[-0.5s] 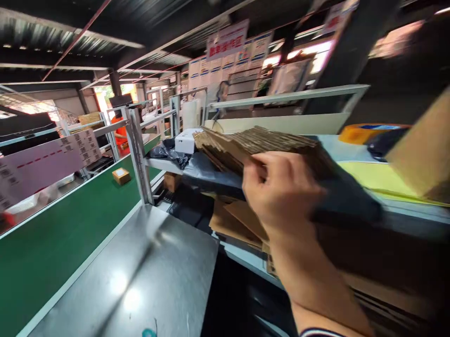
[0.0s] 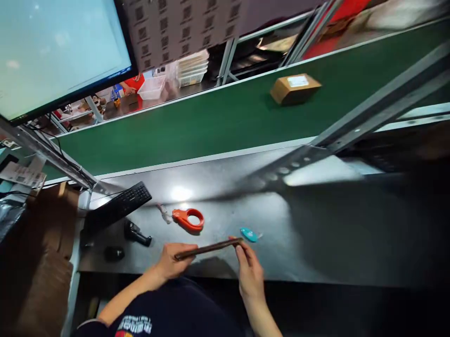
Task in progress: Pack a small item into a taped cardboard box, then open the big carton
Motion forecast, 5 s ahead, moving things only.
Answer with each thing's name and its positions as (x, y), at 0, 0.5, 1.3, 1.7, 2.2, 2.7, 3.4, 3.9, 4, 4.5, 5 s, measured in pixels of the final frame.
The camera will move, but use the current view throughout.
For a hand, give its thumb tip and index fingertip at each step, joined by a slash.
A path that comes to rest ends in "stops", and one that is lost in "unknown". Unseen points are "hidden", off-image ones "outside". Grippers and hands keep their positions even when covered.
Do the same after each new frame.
small brown cardboard box: (208, 249) (160, 245) (165, 248) (164, 246) (167, 244) (167, 244) (159, 239) (161, 233) (161, 233) (167, 233) (162, 229)
orange tape dispenser: (188, 220) (188, 220) (188, 220) (188, 220) (188, 220) (184, 217) (173, 243) (183, 247) (181, 244) (187, 245) (186, 246)
right hand: (234, 241)/(232, 237) (166, 247)/(169, 234) (173, 245)/(177, 237) (182, 247)/(172, 237) (179, 235)/(180, 231) (184, 226)/(185, 231) (177, 255)/(181, 253) (182, 255)/(189, 256) (183, 256)/(188, 256) (188, 255)/(194, 254) (186, 254)/(192, 253)

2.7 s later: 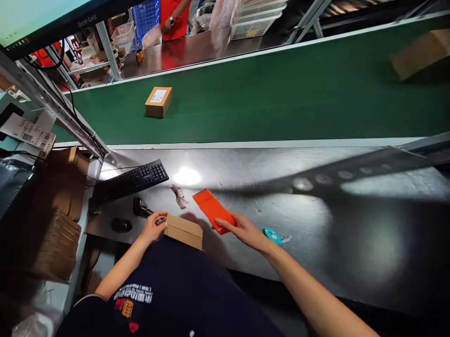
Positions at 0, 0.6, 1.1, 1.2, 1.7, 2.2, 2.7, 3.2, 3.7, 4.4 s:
small brown cardboard box: (184, 231) (175, 225) (180, 220) (180, 220) (184, 221) (183, 218) (193, 224) (189, 218) (181, 213) (177, 221)
orange tape dispenser: (214, 212) (196, 236) (206, 242) (203, 238) (210, 239) (207, 240) (231, 259) (220, 247) (228, 238) (226, 206)
left hand: (168, 224)/(169, 214) (168, 217)/(171, 217) (156, 208)/(156, 211) (155, 203)/(155, 207) (175, 211)/(175, 214) (175, 222)/(176, 207) (177, 223)/(181, 208) (182, 237)/(195, 224) (191, 223)/(197, 220) (160, 236)/(157, 208)
right hand: (212, 220)/(209, 223) (199, 250)/(201, 246) (204, 250)/(209, 250) (205, 251)/(208, 249) (211, 250)/(215, 249) (209, 249)/(214, 248) (229, 262)/(239, 270) (226, 257)/(231, 261) (217, 243)/(218, 242) (181, 191)/(188, 188)

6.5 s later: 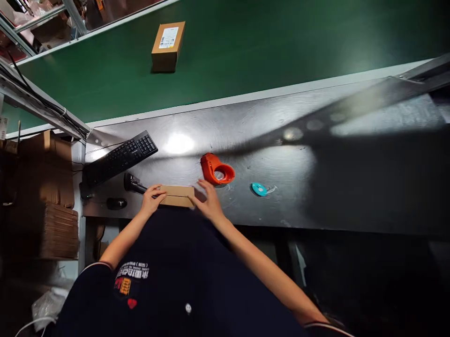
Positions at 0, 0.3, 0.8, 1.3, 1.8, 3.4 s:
small brown cardboard box: (177, 197) (180, 198) (179, 198) (178, 197) (177, 195) (192, 191)
orange tape dispenser: (217, 170) (215, 169) (192, 202) (194, 202) (196, 203) hidden
left hand: (166, 194)/(166, 191) (169, 193)/(167, 182) (181, 187)/(183, 184) (177, 185)/(176, 187) (173, 175)/(172, 177) (178, 190)/(185, 176)
right hand: (192, 193)/(198, 182) (206, 179)/(213, 180) (192, 210)/(198, 214) unknown

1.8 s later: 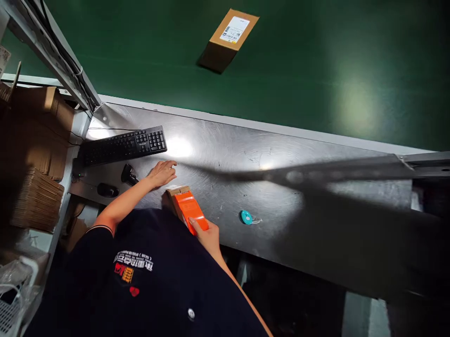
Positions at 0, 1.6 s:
small brown cardboard box: (174, 198) (190, 199)
left hand: (175, 177)/(172, 178) (176, 194)/(187, 181)

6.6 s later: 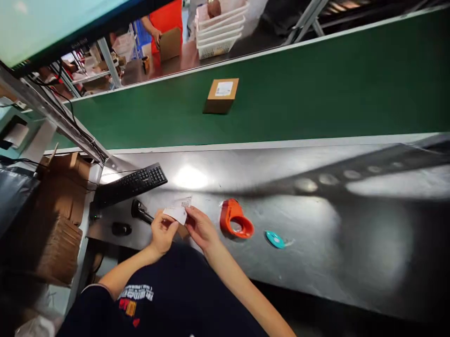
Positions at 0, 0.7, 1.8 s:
small brown cardboard box: (181, 230) (180, 217) (186, 216)
left hand: (177, 223)/(173, 223) (172, 217)/(169, 204) (185, 221)/(185, 205)
right hand: (184, 206)/(182, 209) (191, 217)/(193, 222) (188, 217)/(190, 218)

